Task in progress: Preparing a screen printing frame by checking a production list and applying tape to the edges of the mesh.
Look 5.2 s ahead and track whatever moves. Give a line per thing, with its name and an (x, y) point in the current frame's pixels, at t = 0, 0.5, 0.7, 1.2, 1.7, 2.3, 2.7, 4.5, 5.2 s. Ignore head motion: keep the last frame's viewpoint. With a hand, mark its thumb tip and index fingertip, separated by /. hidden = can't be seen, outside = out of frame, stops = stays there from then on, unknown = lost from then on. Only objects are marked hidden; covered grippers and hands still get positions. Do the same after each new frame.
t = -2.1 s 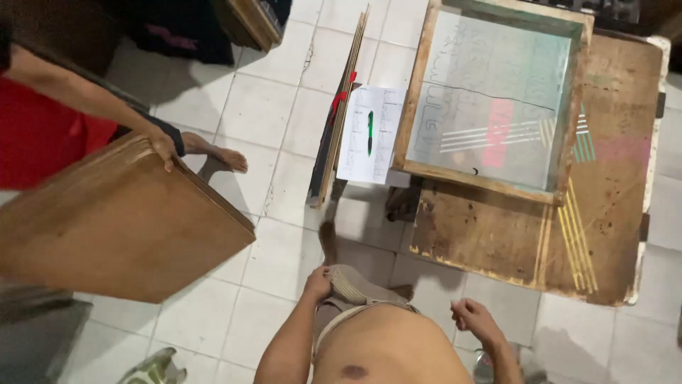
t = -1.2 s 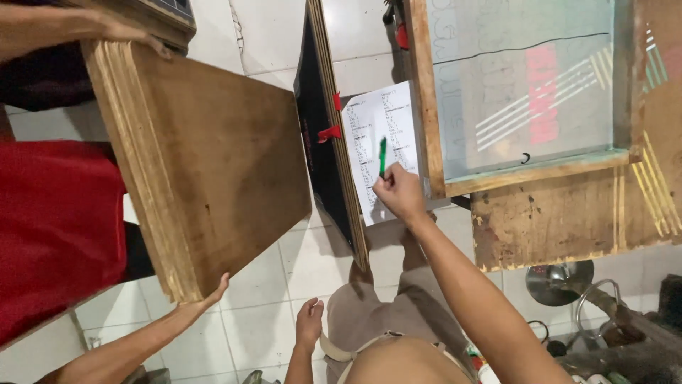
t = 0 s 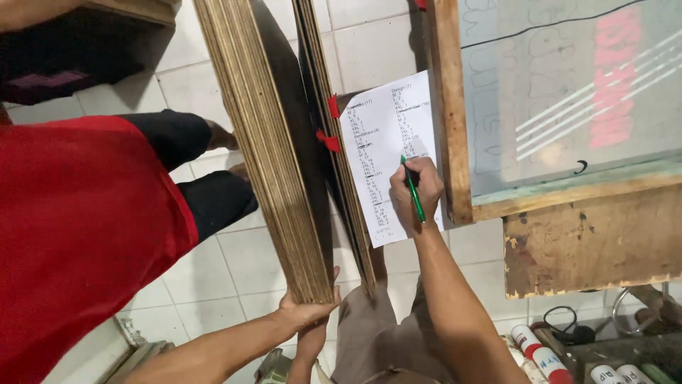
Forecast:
green pen: (413, 191) (417, 191) (418, 189) (416, 188) (407, 189) (381, 182) stops
left hand: (300, 278)/(317, 264) (304, 264)/(346, 274) (302, 268)/(343, 272) (317, 280)/(345, 288) (331, 303)/(330, 295) (355, 320)/(349, 311) (435, 331)/(431, 330) outside outside
right hand: (405, 169)/(406, 167) (406, 168)/(406, 165) (408, 168)/(408, 166) (407, 166)/(409, 164) (395, 179)/(396, 175) (441, 329)/(447, 316) (589, 375)/(590, 367) outside outside

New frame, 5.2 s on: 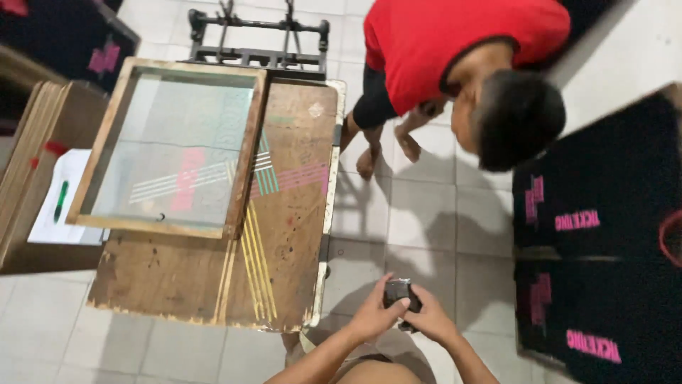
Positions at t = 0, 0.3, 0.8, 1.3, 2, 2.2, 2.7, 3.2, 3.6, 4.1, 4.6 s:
metal screw clamp: (396, 290) (380, 278) (349, 230) (306, 219) (281, 170) (280, 155) (284, 86) (247, 47) (246, 47) (252, 52) (251, 54)
metal screw clamp: (409, 307) (398, 286) (378, 241) (357, 200) (310, 177) (304, 165) stops
left hand: (406, 300)/(392, 274) (394, 279)/(381, 262) (358, 228)/(346, 216) (324, 210)/(295, 206) (289, 155)/(283, 163) (280, 143)/(281, 149) (285, 78)/(291, 80) (287, 64)/(293, 67) (262, 37)/(246, 47) (270, 45)/(251, 56) (268, 46)/(250, 56)
right hand: (397, 304)/(398, 296) (396, 299)/(385, 275) (369, 231)/(364, 218) (347, 184)/(343, 185) (299, 156)/(301, 153) (299, 133)/(289, 133) (298, 98)/(284, 96) (259, 46)/(242, 45) (260, 52)/(240, 52) (251, 44)/(251, 54) (252, 47)/(254, 54)

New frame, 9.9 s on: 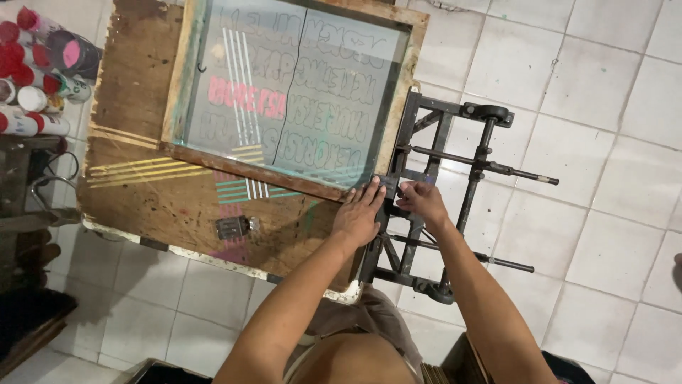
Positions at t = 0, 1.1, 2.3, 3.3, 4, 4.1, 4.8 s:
metal screw clamp: (234, 226) (234, 226) (410, 112) stops
left hand: (378, 224)/(383, 191) (314, 252)/(318, 232) (373, 131)/(365, 106) (402, 133)/(404, 103) stops
right hand: (401, 183)/(403, 186) (405, 216)/(418, 203) (411, 117)/(417, 92) (420, 108)/(423, 109) (420, 108)/(424, 101) (431, 90)/(424, 118) (433, 90)/(422, 118)

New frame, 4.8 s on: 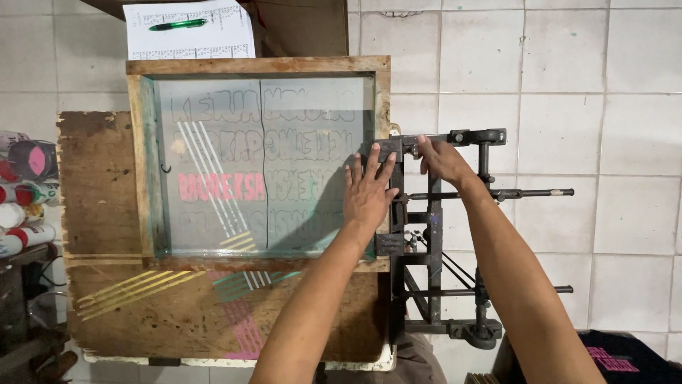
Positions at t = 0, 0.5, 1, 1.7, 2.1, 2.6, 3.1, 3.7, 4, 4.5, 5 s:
left hand: (396, 190)/(393, 156) (397, 189)/(392, 155) (396, 190)/(392, 155) (397, 190)/(393, 154) (398, 190)/(394, 154) (396, 191)/(393, 156) (397, 191)/(393, 155) (396, 190)/(393, 155) (396, 192)/(392, 156) (395, 194)/(391, 158) (284, 238)/(259, 218)
right hand: (419, 135)/(413, 162) (413, 134)/(413, 146) (410, 143)/(412, 130) (414, 136)/(415, 141) (407, 153)/(409, 143) (404, 141)/(408, 139) (406, 152)/(405, 140) (408, 152)/(408, 140) (408, 144)/(409, 143) (412, 146)/(418, 146) (404, 135)/(413, 146)

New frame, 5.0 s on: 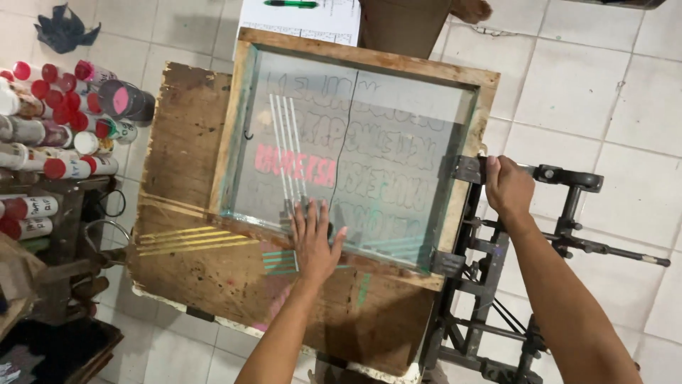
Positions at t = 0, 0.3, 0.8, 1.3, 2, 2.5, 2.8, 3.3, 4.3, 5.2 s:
metal screw clamp: (472, 170) (473, 171) (474, 168) (470, 170) (471, 171) (472, 170) (474, 172) (476, 176) (462, 157) hidden
left hand: (345, 230)/(326, 204) (345, 223)/(325, 197) (341, 224)/(323, 201) (338, 219)/(320, 197) (331, 215)/(325, 225) (337, 217)/(330, 227) (330, 216)/(329, 220) (330, 216)/(330, 215) stops
right hand: (491, 157)/(494, 171) (503, 160)/(493, 182) (498, 152)/(490, 167) (501, 156)/(489, 179) (505, 157)/(486, 181) (494, 161)/(493, 175) (503, 161)/(496, 186) (506, 164)/(496, 186) (480, 123)/(494, 118) (352, 11)/(358, 10)

